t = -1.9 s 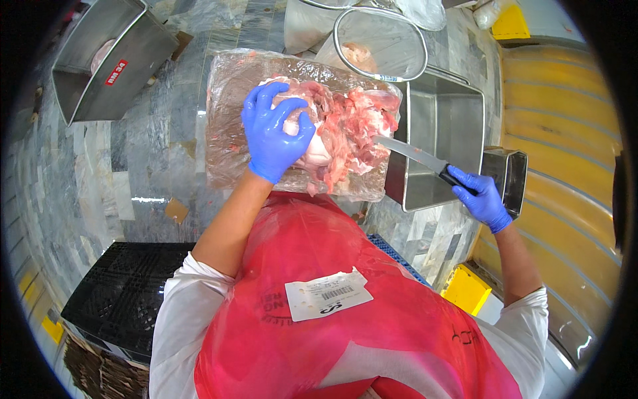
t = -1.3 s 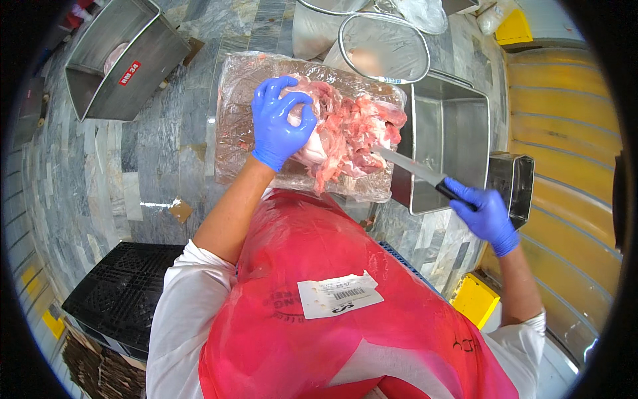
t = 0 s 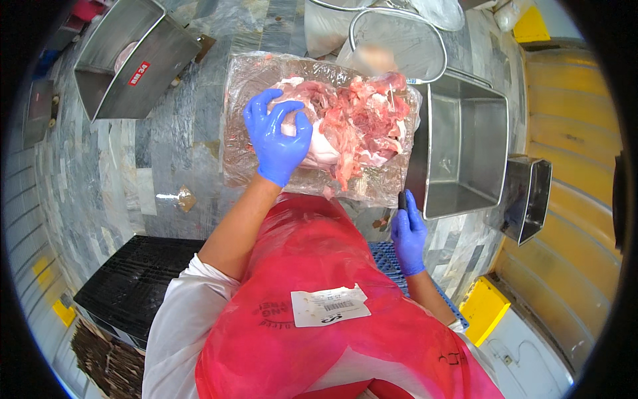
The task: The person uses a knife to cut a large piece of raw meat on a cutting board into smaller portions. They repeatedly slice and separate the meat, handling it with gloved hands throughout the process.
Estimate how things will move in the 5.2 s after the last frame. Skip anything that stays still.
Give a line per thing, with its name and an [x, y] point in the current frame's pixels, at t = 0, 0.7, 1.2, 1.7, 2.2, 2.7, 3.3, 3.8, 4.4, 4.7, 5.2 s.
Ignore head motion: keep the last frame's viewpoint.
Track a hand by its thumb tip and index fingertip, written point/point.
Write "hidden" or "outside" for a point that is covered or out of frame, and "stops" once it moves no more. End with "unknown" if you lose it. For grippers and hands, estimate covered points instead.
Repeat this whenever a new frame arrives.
black-handled butcher knife: [406, 180] [425, 171] [408, 187] [401, 193] [395, 182] [385, 168] [414, 177] [397, 185] [405, 193] [411, 180] [396, 178]
right hand: [401, 212]/[406, 193] [464, 223]/[462, 193] [424, 240]/[427, 209] [418, 243]/[423, 218] [410, 230]/[414, 201] [395, 222]/[405, 197] [435, 229]/[435, 200] [405, 229]/[413, 204] [421, 236]/[424, 211] [438, 214]/[433, 193] [404, 220]/[413, 193]

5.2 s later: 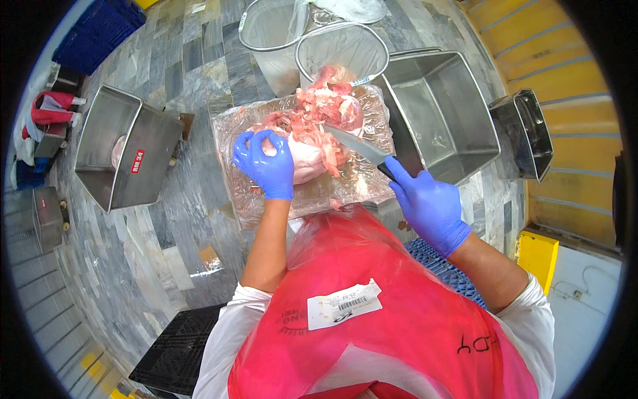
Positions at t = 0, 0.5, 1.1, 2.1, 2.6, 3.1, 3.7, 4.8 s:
black-handled butcher knife: [372, 155] [373, 153] [381, 135] [363, 141] [366, 145] [337, 130] [396, 140] [387, 142]
left hand: [274, 137]/[268, 135] [274, 139]/[268, 135] [274, 141]/[268, 137] [271, 143]/[266, 138] [275, 142]/[269, 137] [272, 146]/[267, 141] stops
right hand: [397, 188]/[392, 160] [405, 187]/[401, 165] [428, 163]/[402, 143] [397, 174]/[392, 152] [402, 176]/[393, 151] [361, 145]/[346, 144] [400, 166]/[399, 169] [319, 125]/[313, 123]

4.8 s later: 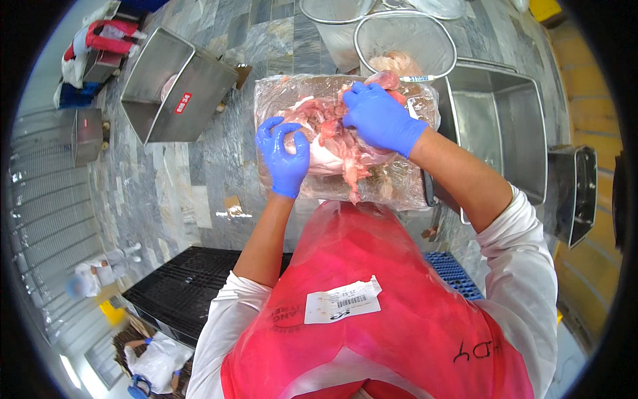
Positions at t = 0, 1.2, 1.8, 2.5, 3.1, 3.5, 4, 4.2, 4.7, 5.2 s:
black-handled butcher knife: [425, 168] [425, 168] [421, 145] [431, 180] [414, 165] [406, 173] [398, 177] [401, 175] [390, 160] [413, 172]
right hand: [356, 124]/[352, 121] [374, 104]/[375, 100] [418, 181]/[431, 175] [456, 237]/[462, 208] [432, 204]/[430, 182] [417, 219]/[415, 192] [412, 219]/[413, 198] [414, 228]/[414, 197] [408, 212]/[400, 180] [438, 232]/[429, 198]

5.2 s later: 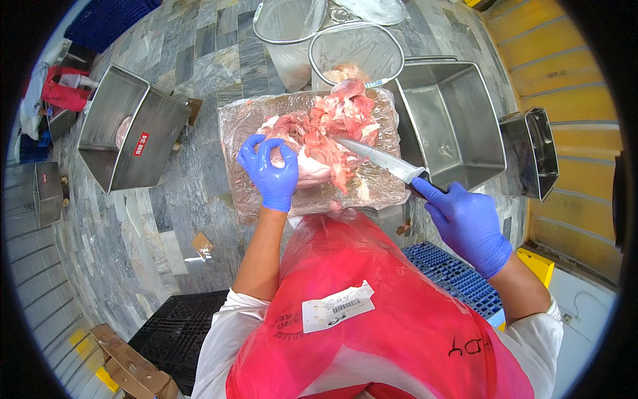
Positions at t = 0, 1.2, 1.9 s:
black-handled butcher knife: [394, 166] [386, 155] [379, 151]
right hand: [433, 210]/[419, 182] [423, 201]/[415, 170] [411, 182]/[398, 159]

